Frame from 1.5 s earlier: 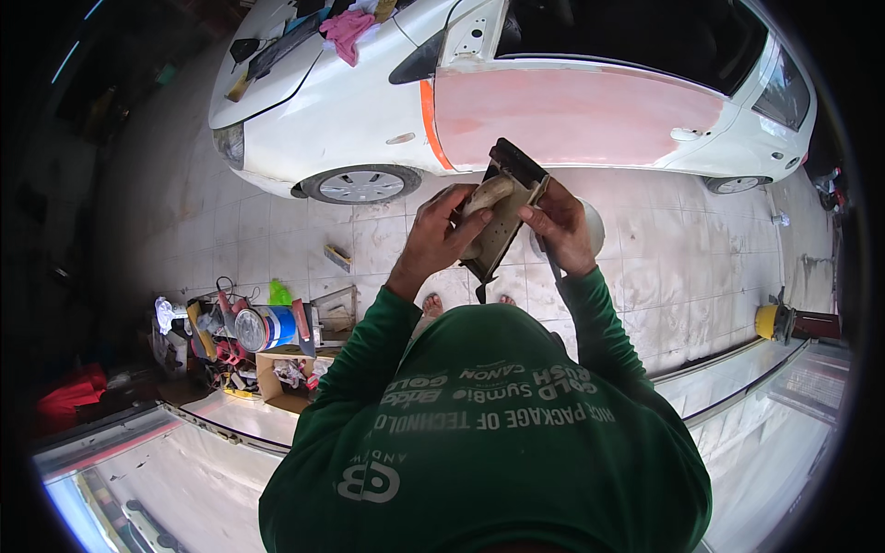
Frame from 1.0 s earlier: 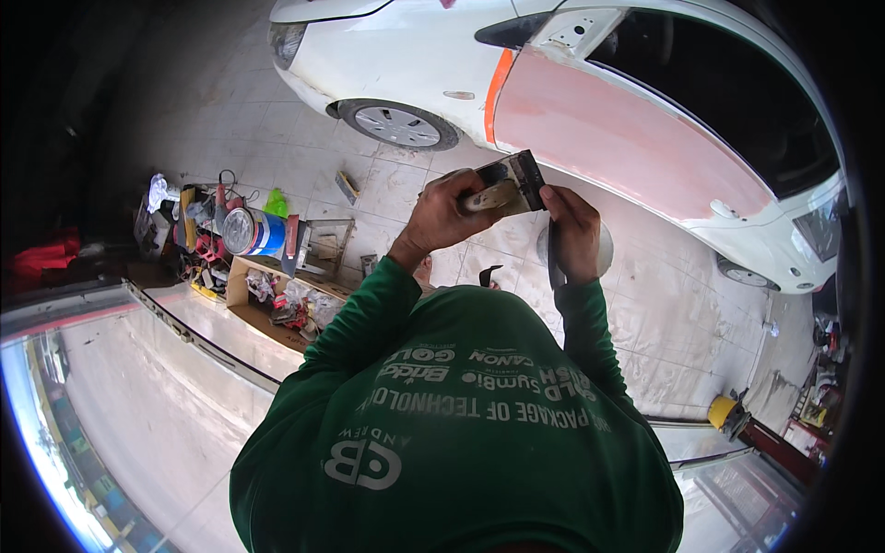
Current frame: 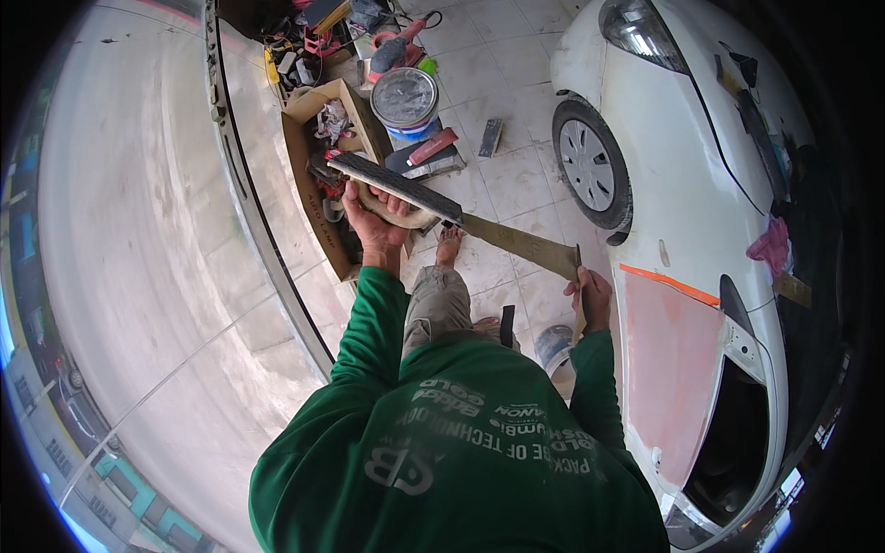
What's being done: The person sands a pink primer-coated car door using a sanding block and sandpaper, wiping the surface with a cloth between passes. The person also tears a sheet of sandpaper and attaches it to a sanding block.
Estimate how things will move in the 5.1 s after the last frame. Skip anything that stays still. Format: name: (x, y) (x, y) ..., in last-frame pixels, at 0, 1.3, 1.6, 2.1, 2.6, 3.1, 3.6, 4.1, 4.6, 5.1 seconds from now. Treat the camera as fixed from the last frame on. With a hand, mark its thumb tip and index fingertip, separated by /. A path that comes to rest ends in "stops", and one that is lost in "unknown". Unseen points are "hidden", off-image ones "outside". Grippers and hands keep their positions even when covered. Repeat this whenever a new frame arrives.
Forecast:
hand sanding block with handle: (393, 194) (339, 267) (382, 200) (636, 273) (673, 419) (652, 443) (638, 460) (623, 497) stops
black sandpaper strip: (578, 288) (435, 236) (534, 210) (659, 322) (679, 472) (677, 500) (670, 511) (641, 527) (635, 536) (640, 550)
worn sandpaper strip with tan backing: (517, 243) (360, 223) hidden hidden hidden hidden hidden hidden hidden hidden
left hand: (345, 182)/(372, 192) (341, 260)/(347, 266) (398, 211)/(396, 205) (639, 307)/(641, 286) (661, 433)/(666, 419) (640, 454)/(647, 437) (625, 468)/(633, 450) (613, 500)/(633, 492) (623, 498)/(639, 496) (604, 504)/(651, 494)
right hand: (582, 268)/(569, 279) (382, 203)/(400, 217) (457, 167)/(472, 173) (663, 387)/(652, 374) (670, 480)/(673, 472) (664, 481)/(663, 471) (649, 498)/(652, 491) (638, 515)/(645, 503) (637, 518)/(646, 509) (631, 522)/(648, 517)

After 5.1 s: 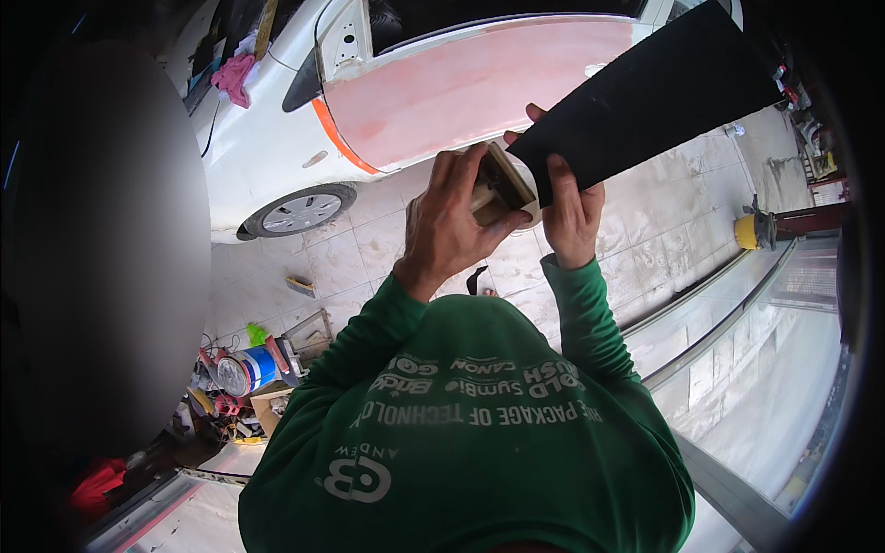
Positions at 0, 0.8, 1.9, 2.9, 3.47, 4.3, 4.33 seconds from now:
hand sanding block with handle: (498, 191) (481, 196) (480, 199) (472, 222) (476, 242) stops
black sandpaper strip: (643, 100) (621, 105) (605, 103) (556, 67) (482, 87) stops
left hand: (528, 223)/(486, 139) (517, 209)/(485, 143) (517, 215)/(481, 150) (483, 182)/(458, 147) (450, 179)/(450, 166) (454, 191)/(466, 178) (456, 190)/(470, 177)
right hand: (559, 156)/(549, 116) (532, 165)/(509, 119) (524, 169)/(526, 107) (507, 157)/(480, 114) (486, 156)/(472, 148) (481, 158)/(464, 142) (482, 157)/(465, 143)

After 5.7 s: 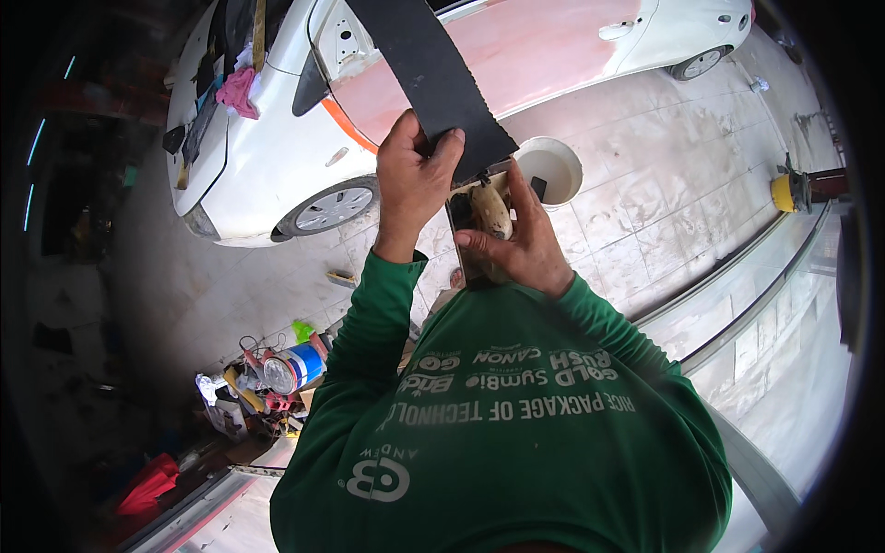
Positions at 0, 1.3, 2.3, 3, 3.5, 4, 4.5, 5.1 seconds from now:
hand sanding block with handle: (485, 224) (529, 231) (476, 232) (468, 226) stops
black sandpaper strip: (434, 76) (353, 135) (309, 154) (328, 123) (352, 105) (375, 94) (315, 167) (313, 161)
left hand: (453, 128)/(445, 115) (449, 241)/(432, 104) (411, 240)/(384, 101) (414, 211)/(427, 166) (429, 198)/(417, 173) (431, 193)/(416, 162) (433, 200)/(412, 165) (426, 213)/(391, 153)
right hand: (464, 228)/(507, 154) (501, 189)/(491, 193) (460, 262)/(472, 193) (451, 260)/(458, 188) (451, 255)/(461, 177) (446, 253)/(471, 182) (447, 248)/(473, 179) (443, 258)/(467, 178)

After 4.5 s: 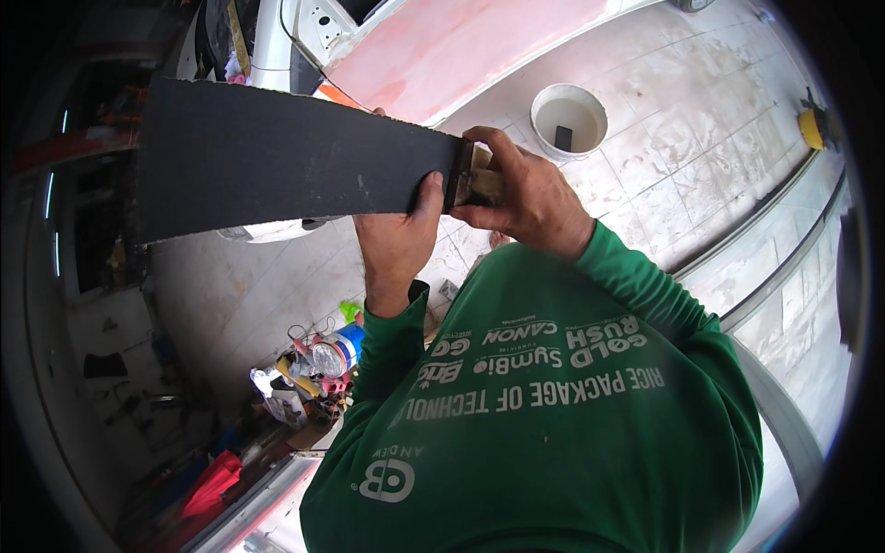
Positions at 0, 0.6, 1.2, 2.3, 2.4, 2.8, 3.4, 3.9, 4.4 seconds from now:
black sandpaper strip: (304, 158) (303, 151) (321, 168) (318, 157) (315, 154) (306, 147) (308, 172) stops
left hand: (434, 167)/(405, 134) (431, 181)/(383, 127) (440, 181)/(393, 137) (436, 166)/(424, 149) (434, 164)/(421, 147) (428, 166)/(411, 140) (427, 167)/(402, 133) stops
right hand: (459, 215)/(475, 138) (456, 226)/(468, 138) (462, 230)/(472, 138) (473, 166)/(477, 154) (474, 168)/(474, 151) (474, 179)/(469, 155) (476, 179)/(467, 157) (456, 201)/(464, 126) (462, 203)/(461, 128)

